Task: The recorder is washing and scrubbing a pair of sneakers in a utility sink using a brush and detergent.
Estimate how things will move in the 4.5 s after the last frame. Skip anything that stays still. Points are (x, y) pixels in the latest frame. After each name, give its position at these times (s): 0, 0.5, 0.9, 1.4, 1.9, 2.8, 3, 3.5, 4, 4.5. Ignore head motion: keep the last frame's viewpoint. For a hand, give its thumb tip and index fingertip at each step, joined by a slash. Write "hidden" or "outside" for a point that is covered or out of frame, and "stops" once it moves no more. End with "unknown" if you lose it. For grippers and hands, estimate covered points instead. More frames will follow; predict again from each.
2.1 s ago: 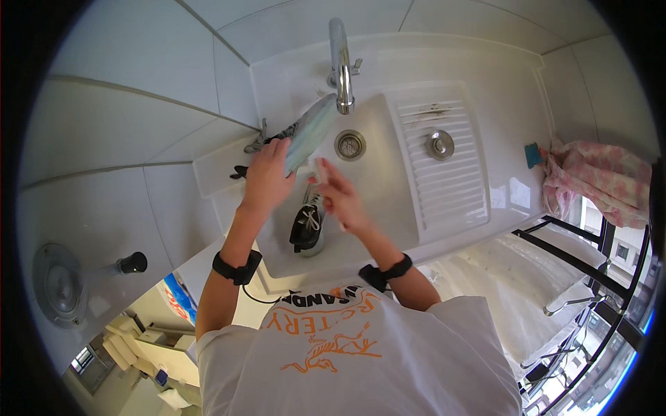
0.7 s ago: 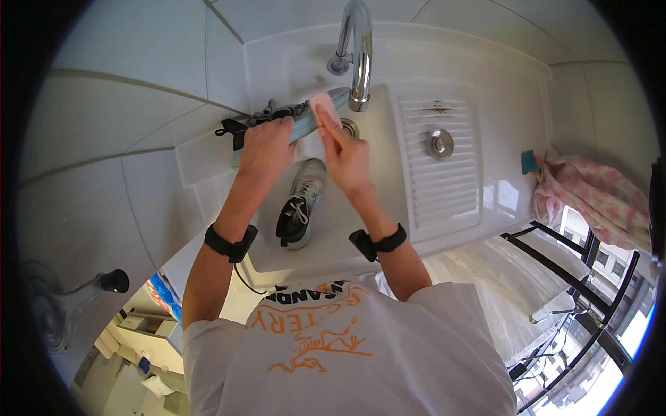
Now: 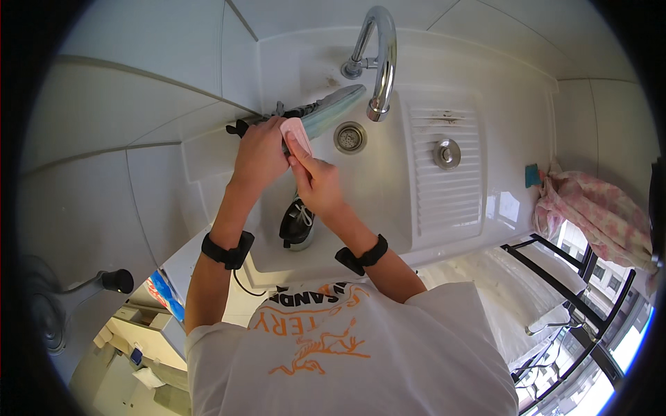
grey sneaker with mint sole: (298, 120) (298, 120) (299, 128) (284, 144) (278, 147) (275, 145) (275, 147) (279, 144) (283, 150) (252, 155)
pink scrub brush: (299, 142) (316, 131) (330, 128) (337, 145) (299, 154) (313, 139) (348, 121) (332, 140) (380, 127) (322, 149)
left hand: (293, 147)/(287, 128) (295, 146)/(290, 131) (290, 154)/(290, 136) (259, 168)/(266, 145) (285, 158)/(288, 139) (293, 153)/(300, 129) (294, 154)/(299, 129) (296, 152)/(299, 131) (287, 167)/(297, 143) (282, 164)/(283, 133)
right hand: (299, 158)/(296, 133) (320, 143)/(315, 124) (327, 147)/(323, 124) (331, 163)/(334, 138) (300, 175)/(296, 149) (328, 152)/(324, 132) (342, 143)/(339, 121) (335, 154)/(332, 133) (371, 136)/(375, 116) (323, 166)/(322, 142)

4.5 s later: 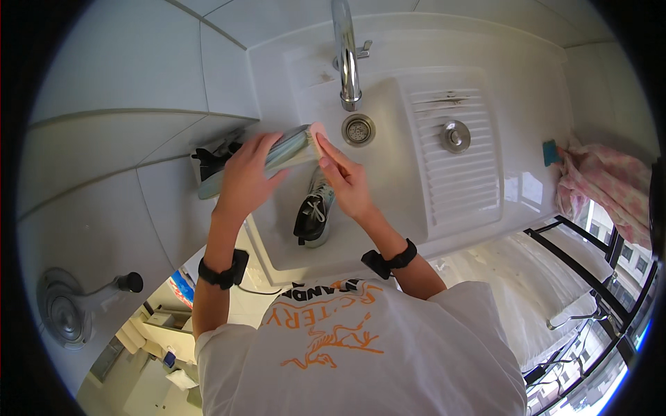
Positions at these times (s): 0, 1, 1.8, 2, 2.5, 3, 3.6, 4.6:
grey sneaker with mint sole: (252, 160) (249, 158) (250, 161) (249, 162) (253, 165) (289, 202) (299, 174) (271, 144)
pink scrub brush: (321, 146) (314, 132) (321, 137) (322, 146) (367, 151) (397, 175) (326, 176) (353, 142)
left hand: (283, 164)/(279, 135) (282, 155)/(286, 136) (281, 157)/(287, 135) (281, 153)/(287, 131) (255, 163)/(246, 147) (236, 164)/(245, 136) (283, 114)/(284, 95) (295, 141)/(304, 111)
right hand: (323, 162)/(320, 139) (317, 144)/(317, 126) (321, 149)/(319, 134) (323, 150)/(323, 136) (375, 160)/(364, 133) (387, 189)/(382, 159) (296, 205)/(308, 168) (349, 157)/(368, 119)

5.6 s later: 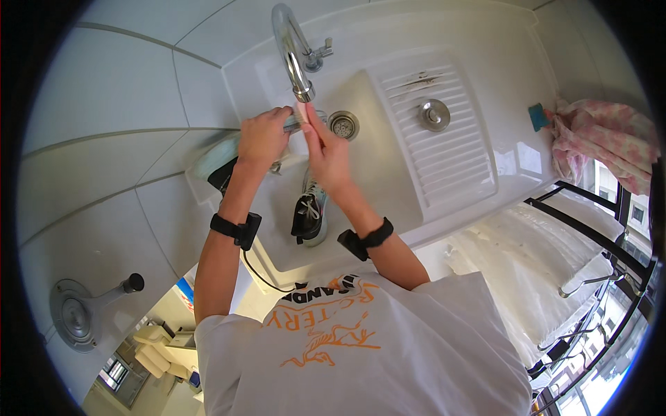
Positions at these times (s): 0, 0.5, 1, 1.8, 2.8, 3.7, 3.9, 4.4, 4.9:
grey sneaker with mint sole: (257, 149) (262, 145) (272, 146) (284, 133) (288, 137) (296, 132) (291, 136) (302, 133) (307, 130)
pink scrub brush: (306, 121) (315, 121) (324, 118) (312, 116) (340, 111) (307, 120) (317, 122) (309, 124) (316, 122)
left hand: (286, 127)/(290, 115) (297, 124)/(297, 108) (276, 151)/(259, 121) (295, 137)/(286, 121) (285, 139)/(288, 127) (289, 149)/(290, 116) (283, 156)/(259, 115) (291, 150)/(272, 122) (292, 148)/(274, 124)
right hand: (305, 130)/(309, 107) (320, 127)/(326, 102) (294, 131)/(309, 116) (312, 125)/(320, 97) (333, 119)/(342, 102) (303, 128)/(314, 108) (313, 124)/(322, 113) (310, 130)/(322, 108) (314, 124)/(323, 107)

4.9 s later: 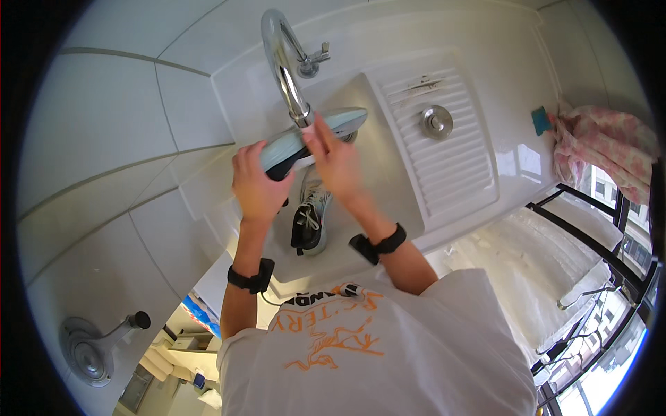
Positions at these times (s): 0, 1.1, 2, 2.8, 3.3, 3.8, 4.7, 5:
grey sneaker with mint sole: (303, 144) (333, 162) (303, 143) (259, 153) (261, 157) (260, 154) stops
pink scrub brush: (312, 133) (347, 144) (357, 148) (291, 155) (304, 145) (310, 139) (316, 119) (288, 150)
left hand: (288, 162)/(267, 138) (315, 173)/(323, 134) (319, 165)/(289, 138) (281, 154)/(280, 101) (282, 163)/(279, 105) (283, 155)/(279, 101) (282, 147)/(276, 100) (283, 146)/(271, 102)
right hand: (310, 136)/(318, 116) (347, 182)/(333, 132) (349, 166)/(359, 127) (297, 169)/(294, 139) (315, 151)/(314, 125) (318, 137)/(319, 116) (313, 125)/(317, 104) (294, 157)/(295, 130)

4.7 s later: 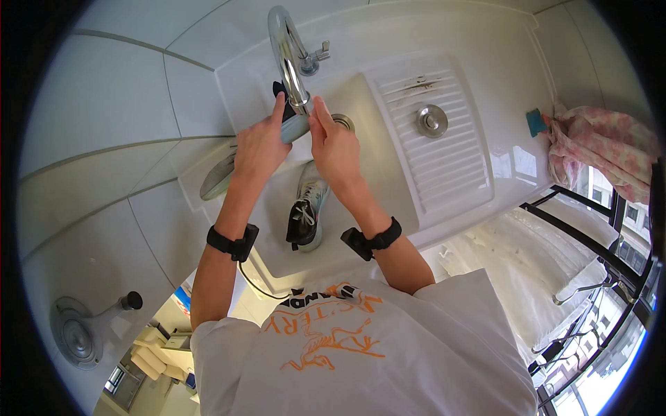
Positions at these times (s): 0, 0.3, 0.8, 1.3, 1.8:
grey sneaker with mint sole: (261, 145) (259, 144) (259, 143) (261, 143) (271, 159)
pink scrub brush: (315, 114) (287, 142) (350, 103) (339, 106) (352, 100)
left hand: (282, 141)/(278, 95) (283, 140)/(273, 97) (282, 142)/(273, 99) (285, 141)/(284, 99) (286, 164)/(293, 114)
right hand: (313, 120)/(317, 100) (293, 150)/(295, 123) (342, 109)/(345, 98) (339, 108)/(342, 94) (350, 100)/(350, 89)

